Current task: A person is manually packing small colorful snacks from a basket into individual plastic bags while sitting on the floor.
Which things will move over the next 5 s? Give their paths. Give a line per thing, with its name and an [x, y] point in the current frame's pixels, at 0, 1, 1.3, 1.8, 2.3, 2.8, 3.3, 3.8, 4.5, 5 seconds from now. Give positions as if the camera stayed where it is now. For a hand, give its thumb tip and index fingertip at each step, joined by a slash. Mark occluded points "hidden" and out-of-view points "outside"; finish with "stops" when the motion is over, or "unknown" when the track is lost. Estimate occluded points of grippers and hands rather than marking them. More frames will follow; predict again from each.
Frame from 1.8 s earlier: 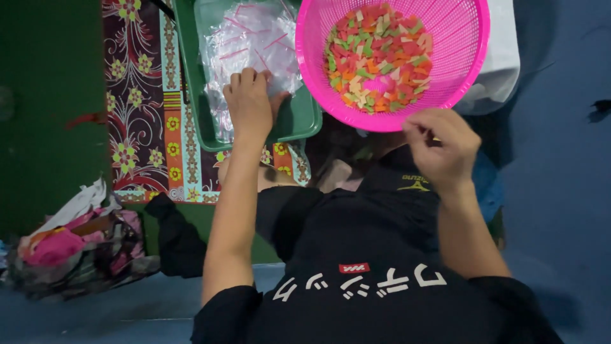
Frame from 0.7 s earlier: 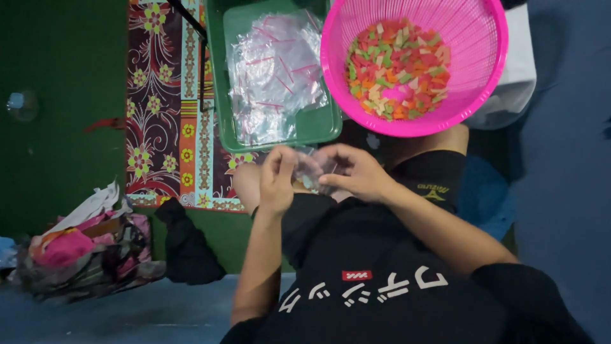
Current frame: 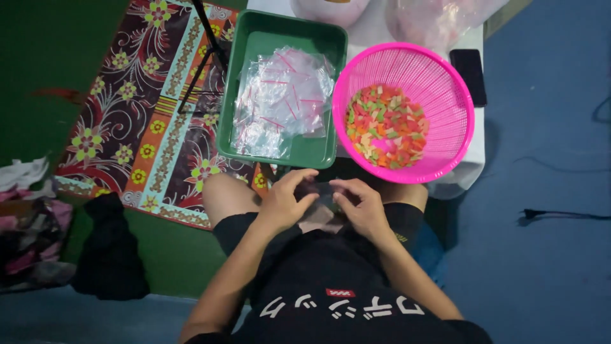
small clear zip bag: [320, 194] [330, 199] [330, 204] [342, 206] [321, 157] [329, 136] [375, 122] [370, 122] [375, 139] [384, 144]
left hand: [317, 198]/[318, 174] [326, 202]/[327, 202] [325, 205]/[330, 197] [336, 212]/[335, 210] [309, 167]/[312, 162] [319, 146]/[317, 140] [361, 124]/[365, 106] [363, 123]/[364, 102] [370, 138]/[380, 127] [367, 147]/[373, 145]
right hand: [335, 197]/[331, 184] [331, 197]/[334, 194] [336, 200]/[338, 199] [361, 207]/[357, 200] [364, 148]/[364, 140] [378, 138]/[376, 131] [387, 120]/[390, 112] [374, 117]/[372, 107] [379, 142]/[381, 135] [382, 148]/[384, 147]

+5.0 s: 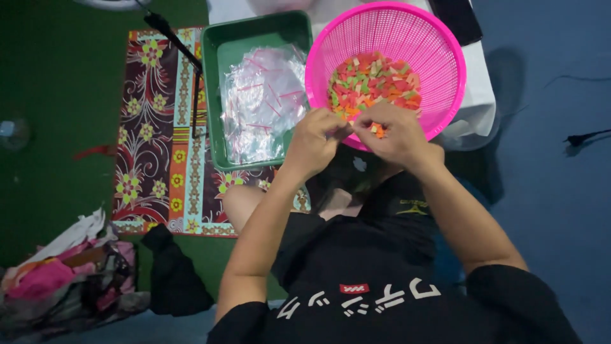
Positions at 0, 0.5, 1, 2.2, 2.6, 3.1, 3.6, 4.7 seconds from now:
small clear zip bag: hidden hidden hidden [313, 163] [334, 189] [345, 180] [348, 187] [328, 193]
left hand: [344, 132]/[347, 129] [319, 148]/[313, 132] [300, 157]/[297, 148] [296, 170]/[297, 169] [324, 188]/[325, 188] [318, 191]/[317, 176] [340, 209]/[336, 191] [324, 209]/[322, 203]
right hand: [358, 129]/[359, 127] outside [416, 35]/[419, 27] [336, 209]/[334, 171] [343, 192]/[341, 170] [363, 187]/[361, 182] [360, 190]/[360, 170] [325, 206]/[333, 199]

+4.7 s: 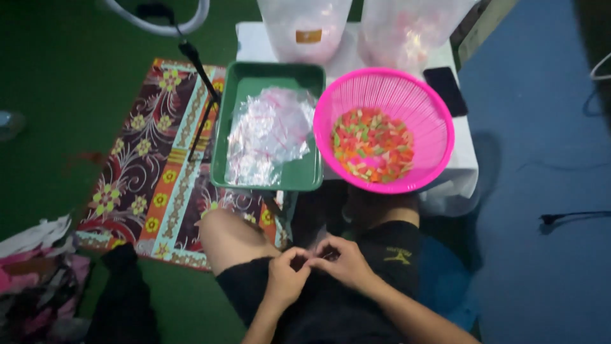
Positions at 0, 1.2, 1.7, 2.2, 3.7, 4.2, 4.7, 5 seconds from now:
small clear zip bag: [316, 250] [360, 225] [341, 183] [343, 160] [366, 179] [388, 159] hidden hidden
left hand: [309, 266]/[309, 259] [352, 233]/[353, 231] [325, 192]/[324, 185] [340, 163]/[338, 162] [364, 179]/[363, 171] [365, 188]/[359, 162] [325, 226]/[324, 216] [306, 230]/[304, 224]
right hand: [312, 263]/[320, 257] [373, 207]/[372, 203] [380, 187]/[380, 181] [380, 152]/[381, 147] [365, 180]/[368, 171] [421, 166]/[409, 156] [513, 27]/[520, 17] [387, 186]/[386, 174]

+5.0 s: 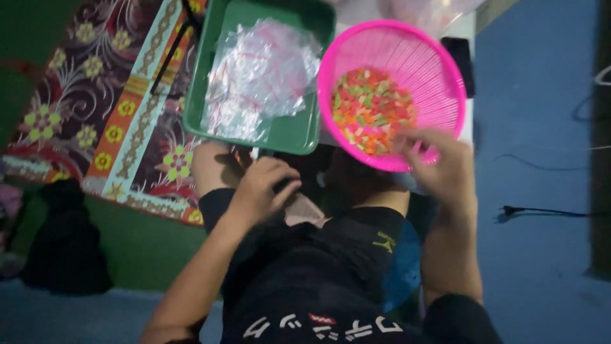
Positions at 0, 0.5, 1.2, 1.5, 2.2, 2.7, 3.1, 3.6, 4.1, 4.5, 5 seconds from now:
small clear zip bag: hidden hidden hidden [329, 213] [332, 219] [339, 214] [333, 221] [333, 217] [334, 209] [335, 148] [359, 119]
left hand: [297, 184]/[296, 177] [270, 113]/[267, 95] [260, 113]/[271, 108] [324, 211]/[336, 204] [323, 222]/[326, 220] [327, 217]/[329, 213] [333, 223]/[332, 218] [327, 214]/[331, 217] [332, 214]/[328, 213] [338, 174]/[338, 171] [351, 130]/[349, 127]
right hand: [395, 149]/[398, 136] [324, 246]/[318, 232] [322, 233]/[320, 216] [316, 228]/[331, 184] [339, 220]/[352, 191] [345, 207]/[353, 203] [331, 219]/[336, 214] [338, 215]/[340, 212] [355, 203]/[353, 195] [368, 170]/[366, 162] [386, 147]/[390, 136]

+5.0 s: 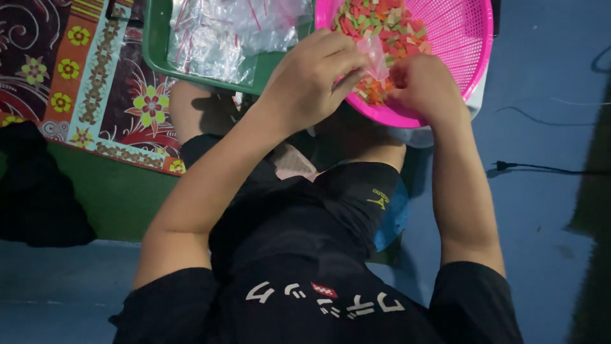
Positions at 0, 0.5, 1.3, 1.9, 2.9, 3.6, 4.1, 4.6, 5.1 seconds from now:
small clear zip bag: [372, 57] [362, 48] [374, 44] [375, 70] hidden hidden hidden hidden hidden
small clear zip bag: hidden hidden hidden hidden hidden hidden hidden [229, 61] [279, 135]
left hand: [361, 72]/[360, 68] [356, 58]/[355, 55] [356, 55]/[367, 14] [360, 53]/[368, 49] [359, 75]/[358, 38] [280, 151]/[281, 138] [226, 57]/[226, 37] [222, 37]/[222, 36] [275, 108]/[271, 109]
right hand: [392, 95]/[398, 82] [397, 69]/[397, 57] [391, 35]/[395, 23] [382, 53]/[386, 46] [592, 33]/[575, 24] [437, 62]/[448, 47] [322, 207]/[315, 185] [320, 204]/[312, 181] [293, 191]/[307, 136]

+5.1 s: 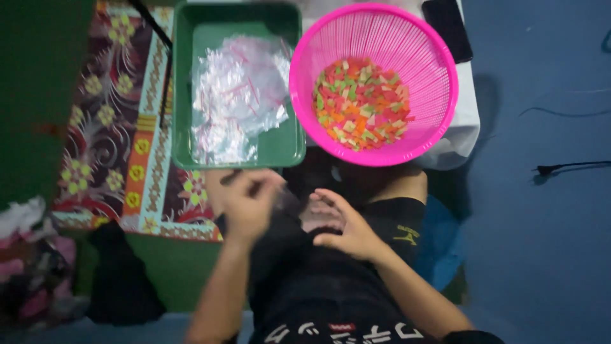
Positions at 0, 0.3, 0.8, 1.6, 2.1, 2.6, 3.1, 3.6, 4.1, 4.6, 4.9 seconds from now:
small clear zip bag: [286, 200] [317, 218] [330, 213] [338, 219] [331, 221] [334, 223] [344, 226] [338, 224] [323, 185] [327, 105] [334, 101]
left hand: [280, 179]/[276, 181] [323, 205]/[317, 197] [317, 215]/[318, 196] [324, 224]/[325, 217] [329, 228]/[327, 226] [320, 239]/[332, 232] [330, 236]/[333, 228] [325, 232]/[329, 225] [308, 203]/[305, 194] [329, 113]/[321, 111] [325, 109]/[327, 101]
right hand: [312, 244]/[317, 193] [316, 226]/[320, 218] [346, 215]/[344, 201] [342, 220]/[348, 216] [336, 224]/[334, 221] [345, 231]/[345, 228] [373, 205]/[382, 198] [383, 171]/[388, 161] [389, 146]/[388, 141] [377, 107]/[376, 98] [367, 90]/[365, 83]

